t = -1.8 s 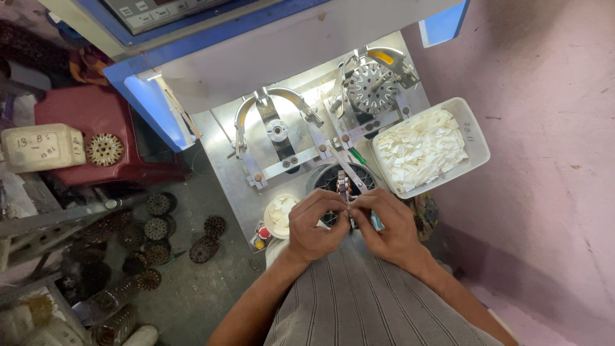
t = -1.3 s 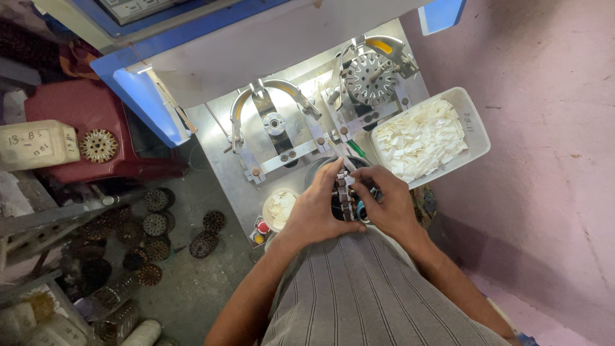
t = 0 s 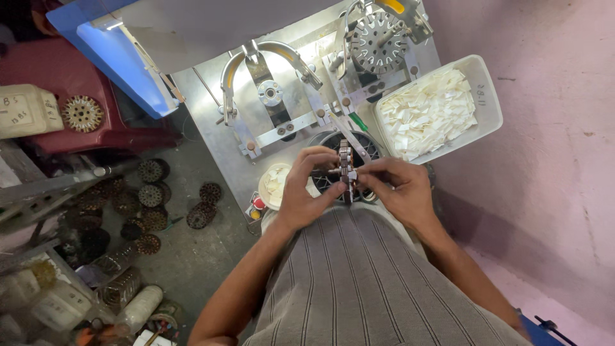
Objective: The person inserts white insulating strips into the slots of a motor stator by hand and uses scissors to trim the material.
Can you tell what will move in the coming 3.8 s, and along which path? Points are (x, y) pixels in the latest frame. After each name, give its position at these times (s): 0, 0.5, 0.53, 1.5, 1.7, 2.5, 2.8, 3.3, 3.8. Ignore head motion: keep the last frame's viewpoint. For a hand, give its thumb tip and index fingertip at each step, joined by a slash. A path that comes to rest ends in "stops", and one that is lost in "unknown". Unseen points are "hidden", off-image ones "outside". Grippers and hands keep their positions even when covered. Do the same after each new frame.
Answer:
blue-handled scissors: (365, 160) (365, 160) (365, 160) (365, 160) (365, 160) (365, 160) (372, 160) (399, 183) (365, 200)
white insulating strip: hidden hidden hidden hidden hidden (363, 167) (333, 150) (318, 136) (314, 131)
left hand: (347, 189)/(336, 156) (339, 183)/(337, 169) (338, 182)/(336, 169) (327, 173)/(326, 164) (324, 167)/(323, 160) (368, 177)/(367, 157) (331, 158)/(327, 143) (316, 146)/(312, 133) (312, 142)/(307, 129)
right hand: (361, 178)/(360, 165) (352, 177)/(352, 170) (352, 177)/(352, 170) (412, 124)/(414, 112) (407, 128)/(409, 119) (392, 176)/(395, 164) (371, 186)/(383, 168) (389, 227)/(389, 206) (360, 233)/(361, 211)

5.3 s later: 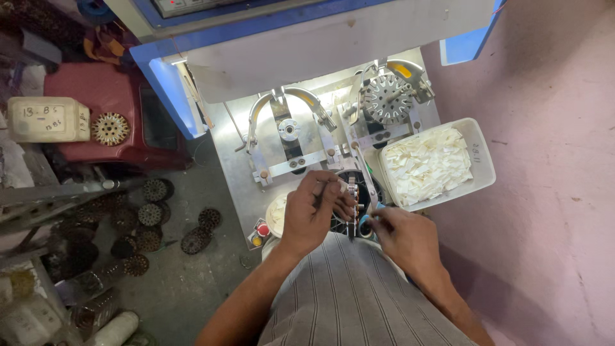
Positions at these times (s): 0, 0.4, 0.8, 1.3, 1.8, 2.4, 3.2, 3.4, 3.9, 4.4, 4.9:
copper-wound motor stator on shaft: (352, 207) (352, 207) (351, 203) (350, 198) (350, 194) (355, 206) (353, 207) (353, 208) (351, 203) (351, 196) (351, 190)
white insulating strip: (343, 189) (361, 201) (363, 208) (364, 217) (364, 187) (360, 200) (355, 208) (354, 208) (352, 205) (352, 200) (351, 194)
left hand: (336, 186)/(339, 182) (353, 201)/(352, 196) (357, 214)/(354, 208) (355, 224)/(352, 219) (365, 223)/(350, 166) (368, 236)/(359, 176) (345, 210)/(345, 203) (346, 211)/(346, 203) (344, 206)/(345, 200) (345, 204)/(343, 198) (345, 199)/(343, 193)
right hand: (370, 222)/(377, 218) (367, 206)/(365, 199) (371, 210)/(371, 207) (374, 215)/(374, 208) (370, 192)/(371, 181) (366, 206)/(365, 198) (366, 210)/(364, 204) (362, 210)/(362, 206) (362, 208)/(360, 203) (360, 203)/(359, 195) (361, 199)/(358, 190)

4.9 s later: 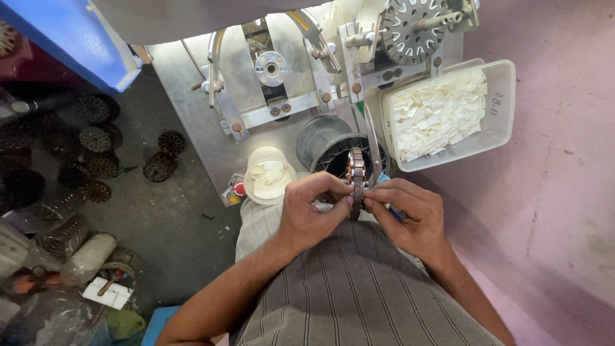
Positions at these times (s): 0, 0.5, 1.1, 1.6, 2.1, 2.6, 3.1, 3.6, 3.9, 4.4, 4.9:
copper-wound motor stator on shaft: (357, 183) (355, 182) (356, 186) (362, 190) stops
blue-handled scissors: (378, 166) (378, 166) (378, 166) (378, 166) (378, 166) (378, 166) (388, 181) (416, 219) (386, 217) (383, 217) (398, 195)
white insulating strip: hidden hidden hidden hidden (446, 142) (403, 207) (361, 175) (363, 151) (361, 149) (358, 155) (357, 162)
left hand: (348, 197)/(347, 189) (348, 197)/(345, 187) (342, 194)/(345, 182) (334, 189)/(333, 178) (347, 195)/(347, 183) (396, 214)/(395, 193) (354, 182)/(353, 165) (358, 159)/(352, 141) (357, 160)/(352, 142) (355, 165)/(350, 150) (357, 175)/(349, 154)
right hand: (369, 199)/(368, 189) (368, 195)/(367, 190) (394, 176)/(395, 167) (419, 141)/(423, 130) (438, 137)/(440, 133) (411, 211)/(424, 204) (379, 206)/(398, 192) (400, 254)/(398, 228) (375, 249)/(381, 233) (374, 249)/(380, 235) (383, 218)/(394, 208)

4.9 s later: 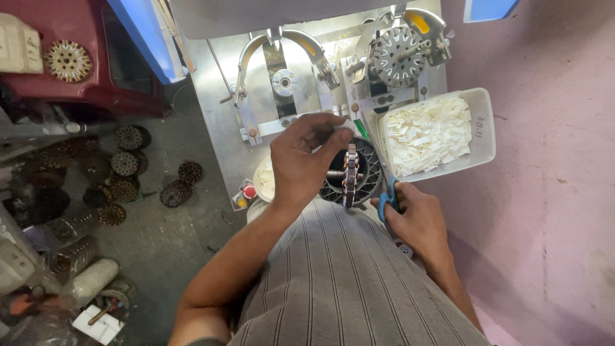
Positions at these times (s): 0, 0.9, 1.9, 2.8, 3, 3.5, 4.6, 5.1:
copper-wound motor stator on shaft: (350, 176) (350, 176) (362, 164) (359, 171) (358, 169) (355, 174) stops
blue-handled scissors: (389, 183) (387, 155) stops
white insulating strip: (348, 126) (377, 184) (377, 163) (365, 172) (367, 172) (358, 175) hidden hidden
left hand: (347, 135)/(341, 121) (374, 180)/(370, 173) (375, 189)/(368, 137) (360, 200)/(372, 143) (356, 193)/(356, 151) (350, 181)/(351, 170) (347, 175)/(344, 162) (344, 171)/(341, 160)
right hand: (375, 204)/(386, 196) (383, 191)/(382, 182) (381, 172)/(383, 159) (371, 174)/(375, 167) (369, 178)/(371, 167) (369, 177)/(368, 172) (451, 139)/(464, 138) (418, 138)/(420, 133)

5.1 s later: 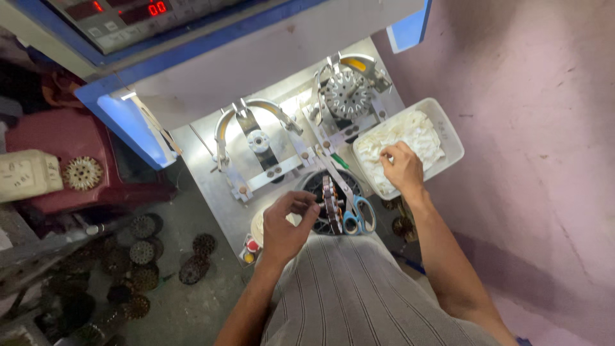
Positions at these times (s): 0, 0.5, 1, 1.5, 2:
blue-handled scissors: (350, 199) (350, 199) (348, 196) (370, 193) (342, 216)
white insulating strip: hidden (359, 188) (317, 186) (294, 171) (291, 162)
left hand: (317, 205)/(312, 195) (352, 200)/(346, 182) (314, 193)/(315, 181) (291, 178)/(287, 168) (290, 169)/(286, 159)
right hand: (382, 158)/(383, 154) (367, 189)/(369, 179) (353, 223)/(365, 211) (368, 220)/(367, 208) (342, 249)/(338, 231)

